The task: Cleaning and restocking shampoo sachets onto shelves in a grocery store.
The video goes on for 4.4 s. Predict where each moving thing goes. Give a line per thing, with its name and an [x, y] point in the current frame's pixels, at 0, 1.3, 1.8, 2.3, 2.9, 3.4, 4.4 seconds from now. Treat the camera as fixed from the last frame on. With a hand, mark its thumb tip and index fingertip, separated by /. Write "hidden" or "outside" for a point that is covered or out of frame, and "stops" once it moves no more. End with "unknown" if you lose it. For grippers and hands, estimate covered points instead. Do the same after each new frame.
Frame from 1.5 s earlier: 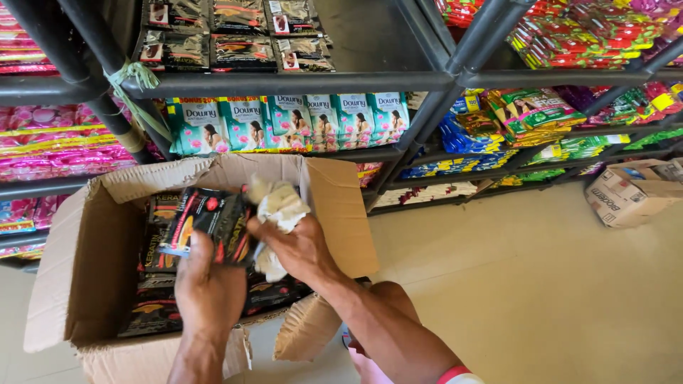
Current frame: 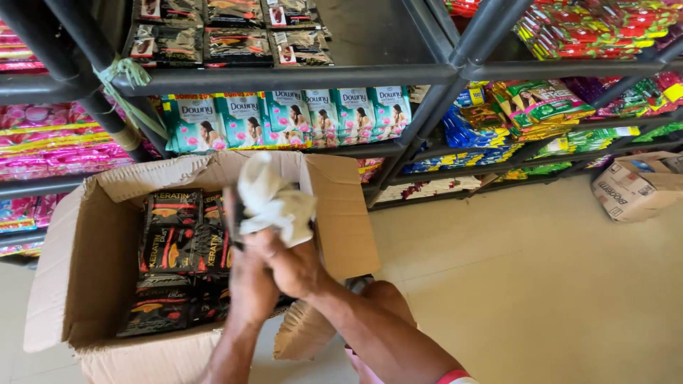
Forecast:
white cleaning cloth: [274, 203] [295, 200] [266, 190] [266, 201] [265, 205] [277, 187] [277, 190]
strip of black Keratin sachets: [232, 219] [238, 208] [197, 221] [192, 225] [218, 227] [235, 235] [216, 240]
left hand: [252, 237]/[248, 203] [260, 240]/[273, 229] [234, 224]/[266, 246] [155, 227]/[191, 189] [228, 208]/[258, 219] [233, 222]/[268, 240] [235, 216]/[288, 202]
right hand: [257, 242]/[253, 201] [272, 220]/[277, 201] [248, 220]/[244, 197] [246, 224]/[241, 203] [244, 228]/[244, 215] [250, 211]/[254, 189] [246, 222]/[249, 203]

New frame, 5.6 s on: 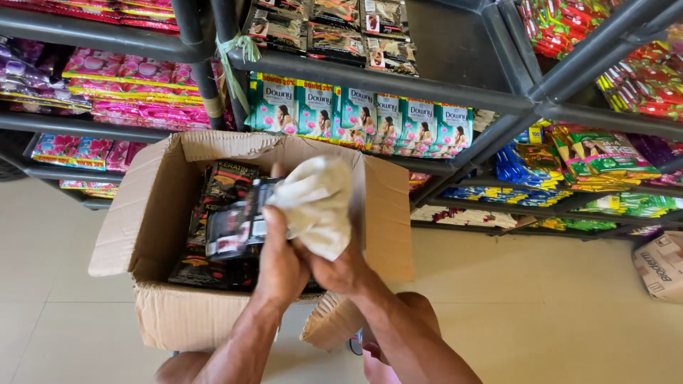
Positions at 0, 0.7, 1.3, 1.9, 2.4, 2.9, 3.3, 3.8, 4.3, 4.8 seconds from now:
white cleaning cloth: [316, 203] [318, 205] [313, 197] [330, 190] [298, 205] [321, 187] [343, 172] [329, 185] [331, 200] [286, 219]
strip of black Keratin sachets: [241, 224] [244, 207] [249, 209] [273, 211] [248, 200] [247, 208] [269, 191] [275, 209] [262, 217] [235, 187]
left hand: [274, 208]/[289, 169] [163, 178]/[240, 156] [270, 179]/[308, 193] [229, 194]/[269, 177] [252, 190]/[295, 192] [183, 178]/[233, 161] [252, 202]/[270, 178] [261, 196]/[291, 175] [173, 179]/[241, 154] [209, 180]/[255, 162]
right hand: [300, 222]/[299, 209] [305, 219]/[305, 196] [302, 219]/[308, 191] [308, 208]/[316, 189] [277, 221]/[275, 194] [315, 201]/[308, 183] [313, 202]/[321, 165] [301, 206]/[303, 176] [313, 226]/[317, 183] [270, 243]/[277, 210]

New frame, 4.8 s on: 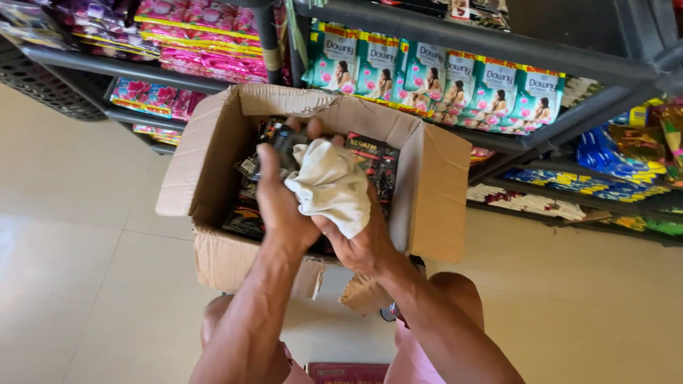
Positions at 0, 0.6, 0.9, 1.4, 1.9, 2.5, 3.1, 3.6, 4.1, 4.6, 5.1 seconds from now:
white cleaning cloth: [331, 186] [425, 145] [420, 162] [422, 154] stops
strip of black Keratin sachets: [282, 149] [301, 174] [304, 172] [330, 185] [398, 233] [373, 218] [364, 235] [365, 236] [397, 169] [363, 14] [351, 9]
left hand: [257, 140]/[303, 125] [248, 139]/[296, 116] [256, 140]/[304, 119] [353, 208]/[366, 201] [367, 355]/[411, 308] [368, 220]/[368, 227] [375, 205]/[338, 223] [365, 198]/[347, 168] [234, 145]/[249, 131] [253, 163]/[300, 135] [281, 173]/[315, 146]
right hand: [313, 209]/[322, 176] [430, 178]/[432, 151] [443, 185]/[438, 143] [465, 171]/[451, 135] [398, 218]/[400, 143] [413, 220]/[408, 147] [401, 188]/[402, 175] [403, 196]/[405, 173] [462, 118]/[473, 77] unknown

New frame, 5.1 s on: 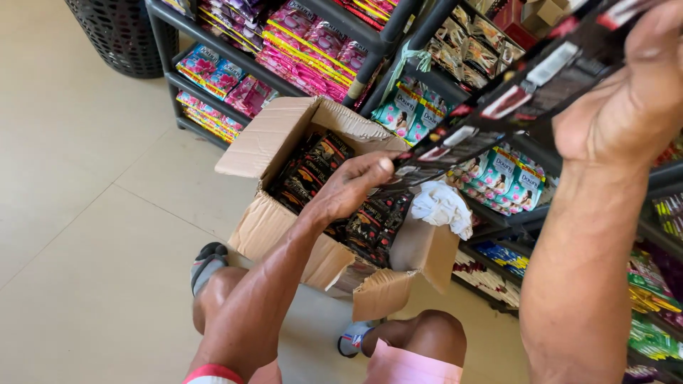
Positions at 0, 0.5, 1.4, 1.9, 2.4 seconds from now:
strip of black Keratin sachets: [507, 107] [463, 146] [455, 123] [482, 100] [513, 74]
left hand: [387, 170]/[401, 165] [391, 153]/[393, 143] [396, 122]/[407, 88] [387, 145]/[396, 133] [419, 170]/[401, 113]
right hand: [657, 23]/outside [510, 134]/[517, 107] [501, 112]/[509, 108] unknown

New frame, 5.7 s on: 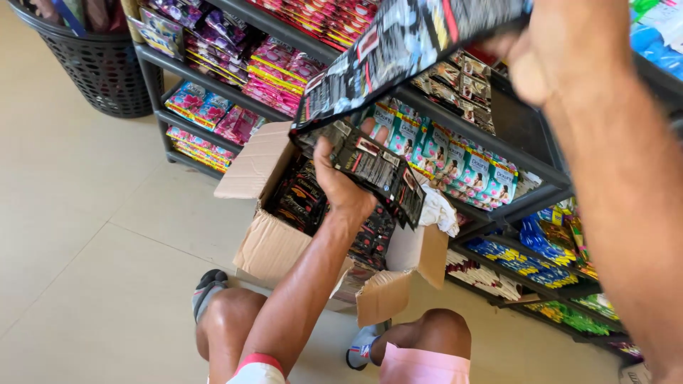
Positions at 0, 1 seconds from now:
strip of black Keratin sachets: [368, 80] [380, 189]
left hand: [323, 142]/[354, 118] [349, 120]/[363, 129]
right hand: outside [395, 226]/[393, 207]

